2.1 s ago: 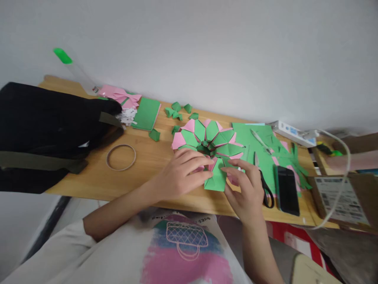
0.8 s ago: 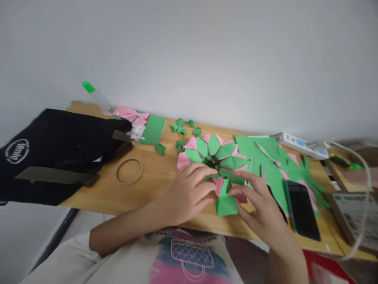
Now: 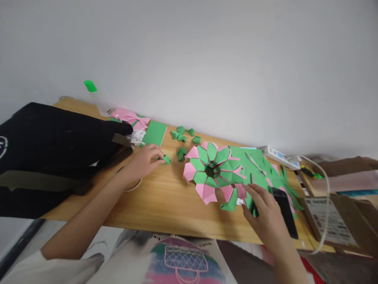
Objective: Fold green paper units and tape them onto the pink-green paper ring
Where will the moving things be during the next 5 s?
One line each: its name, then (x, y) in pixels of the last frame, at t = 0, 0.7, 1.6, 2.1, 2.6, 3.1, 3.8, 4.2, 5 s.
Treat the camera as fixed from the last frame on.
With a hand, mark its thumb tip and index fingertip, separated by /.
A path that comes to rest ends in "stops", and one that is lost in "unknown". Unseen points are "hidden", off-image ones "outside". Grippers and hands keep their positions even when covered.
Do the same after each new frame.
pink and green paper ring: (214, 170) (215, 175) (215, 175) (223, 165) (220, 160) stops
folded green paper unit: (167, 159) (196, 224) (190, 194) (192, 170) (173, 172) (159, 186) (153, 187) (163, 191) (178, 195)
left hand: (166, 161)/(163, 162) (198, 211)/(199, 212) (191, 196)/(188, 191) (195, 166)/(189, 168) (177, 168)/(173, 167) (162, 182)/(164, 176) (151, 177)/(149, 179) (161, 192)/(167, 180) (184, 201)/(193, 181)
right hand: (245, 199)/(242, 186) (201, 221)/(196, 222) (198, 218)/(192, 214) (190, 188)/(193, 173) (182, 183)/(180, 174) (175, 171)/(168, 161) (164, 180)/(156, 177) (174, 184)/(165, 177) (192, 201)/(191, 195)

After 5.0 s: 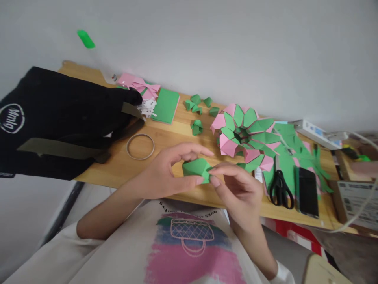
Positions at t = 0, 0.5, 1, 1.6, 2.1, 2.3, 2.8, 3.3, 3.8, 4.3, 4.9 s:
folded green paper unit: (197, 170) (202, 161) (202, 170) (206, 182) (209, 180) (204, 181) (166, 190) (119, 186) (159, 208) (164, 218) (190, 215)
thin roll of double-sided tape: (141, 147) (141, 147) (141, 147) (141, 147) (141, 147) (141, 147) (141, 147) (153, 143) (175, 159) (195, 175) (209, 203)
left hand: (204, 177)/(215, 156) (205, 167)/(212, 150) (206, 166)/(213, 157) (210, 165)/(220, 162) (208, 169)/(221, 160) (205, 161)/(216, 158) (167, 181)/(173, 163) (120, 172)/(123, 167) (163, 188)/(181, 162) (173, 199)/(186, 195) (196, 205)/(210, 197)
right hand: (213, 177)/(213, 171) (214, 168)/(216, 160) (216, 177)/(207, 169) (221, 185)/(212, 177) (216, 171)/(219, 187) (214, 174)/(219, 189) (167, 171)/(172, 184) (152, 153)/(152, 154) (180, 178)/(178, 175) (208, 186)/(213, 190) (224, 206)/(218, 181)

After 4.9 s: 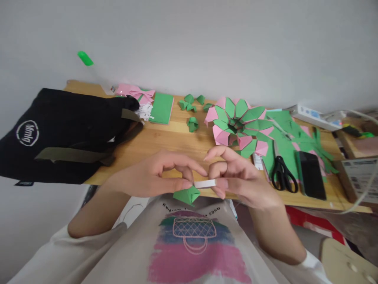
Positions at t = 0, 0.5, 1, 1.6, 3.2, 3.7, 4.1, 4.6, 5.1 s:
folded green paper unit: (187, 195) (194, 195) (195, 195) (199, 197) (185, 157) (193, 146) (194, 149) (159, 145) (174, 162)
thin roll of double-sided tape: (205, 185) (213, 174) (209, 173) (215, 172) (193, 124) (196, 112) (197, 119) (160, 132) (153, 134)
black-handled scissors: (280, 166) (280, 166) (280, 166) (280, 166) (270, 168) (260, 162) (252, 157) (304, 139) (299, 141)
left hand: (192, 186)/(204, 178) (200, 182)/(214, 172) (198, 182)/(209, 176) (202, 186)/(222, 167) (189, 137)/(197, 125) (197, 129)/(208, 117) (197, 133)/(201, 134) (161, 140)/(165, 131) (176, 151)/(178, 137)
right hand: (215, 181)/(208, 161) (222, 163)/(211, 154) (217, 167)/(211, 149) (221, 163)/(218, 147) (272, 200)/(263, 169) unknown

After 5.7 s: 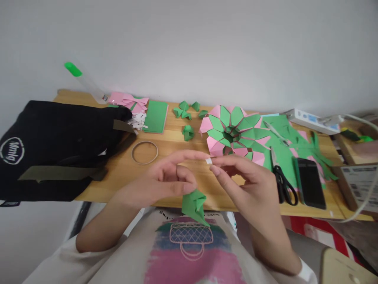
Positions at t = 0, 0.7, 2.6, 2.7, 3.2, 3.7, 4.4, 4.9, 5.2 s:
folded green paper unit: (194, 206) (192, 175) (190, 178) (190, 178) (191, 179) (191, 174) (198, 171) (200, 167) (194, 157)
small white piece of tape with backing: (209, 161) (210, 169) (197, 172) (197, 172) (194, 173) (198, 172) (202, 165) (203, 165) hidden
left hand: (199, 188)/(208, 158) (192, 165)/(189, 126) (191, 169)/(198, 142) (190, 169)/(201, 157) (186, 173)/(206, 167) (196, 172)/(191, 133) (197, 167)/(194, 132) (200, 169)/(214, 133) (209, 170)/(232, 141)
right hand: (213, 167)/(209, 166) (211, 171)/(214, 178) (202, 172)/(207, 182) (202, 172)/(206, 182) (196, 174)/(211, 186) (201, 169)/(201, 173) (210, 171)/(209, 163) (210, 169)/(209, 172) (211, 172)/(210, 176)

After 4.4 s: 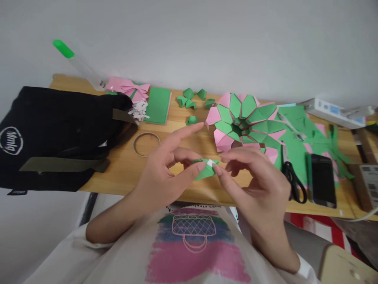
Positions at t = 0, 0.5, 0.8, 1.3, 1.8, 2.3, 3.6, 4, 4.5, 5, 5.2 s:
folded green paper unit: (205, 170) (208, 166) (201, 155) (206, 170) (189, 163) (178, 155) (198, 178) (160, 161) (117, 167) (125, 160) (119, 159)
small white piece of tape with backing: (210, 163) (212, 164) hidden hidden hidden hidden (210, 178) (207, 140) (135, 100) hidden hidden
left hand: (205, 166)/(202, 125) (208, 168)/(228, 127) (218, 169)/(252, 138) (203, 170)/(212, 118) (188, 171)/(191, 113) (190, 179)/(206, 147) (192, 170)/(194, 138) (154, 153)/(142, 124) (103, 160)/(102, 141) (111, 154)/(111, 135) (102, 152)/(101, 125)
right hand: (219, 169)/(218, 161) (220, 168)/(217, 171) (220, 172)/(219, 176) (222, 176)/(224, 187) (200, 172)/(200, 185) (200, 172)/(204, 190) (211, 179)/(209, 197) (199, 134)/(200, 154) (126, 101)/(135, 99) unknown

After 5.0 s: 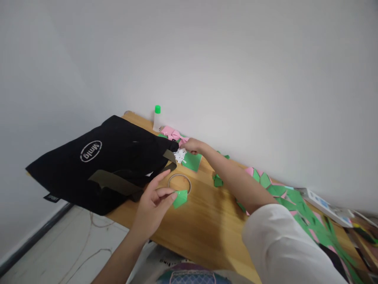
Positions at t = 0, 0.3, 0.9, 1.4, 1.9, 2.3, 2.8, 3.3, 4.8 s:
pink and green paper ring: (259, 185) (259, 185) (259, 185) (259, 185) (259, 185) (259, 185) (259, 185) (259, 185) (275, 201)
folded green paper unit: (180, 199) (189, 198) (273, 244) (283, 246) (270, 230) (273, 241) (268, 250) (259, 261) (266, 242)
left hand: (179, 191)/(169, 172) (187, 191)/(178, 166) (266, 230)/(268, 223) (275, 235)/(287, 232) (265, 235)/(276, 231) (267, 234)/(278, 232) (263, 239)/(275, 247) (253, 260)/(260, 259) (267, 240)/(265, 243)

